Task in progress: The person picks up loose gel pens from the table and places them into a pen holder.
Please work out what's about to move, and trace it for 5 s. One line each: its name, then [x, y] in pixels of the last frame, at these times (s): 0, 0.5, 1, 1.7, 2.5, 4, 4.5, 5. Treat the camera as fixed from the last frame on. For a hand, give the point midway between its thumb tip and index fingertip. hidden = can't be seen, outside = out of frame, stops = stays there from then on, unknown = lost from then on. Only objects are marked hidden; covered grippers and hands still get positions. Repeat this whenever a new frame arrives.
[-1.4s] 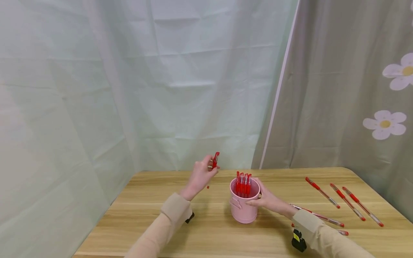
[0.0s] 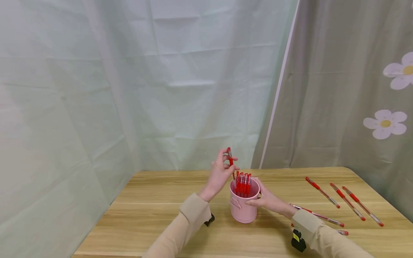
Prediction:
red gel pen: [232, 168] [233, 171] [231, 176] [234, 182] stops
left hand: [227, 158] [227, 160] [226, 162] [228, 170] [229, 174] [236, 187] stops

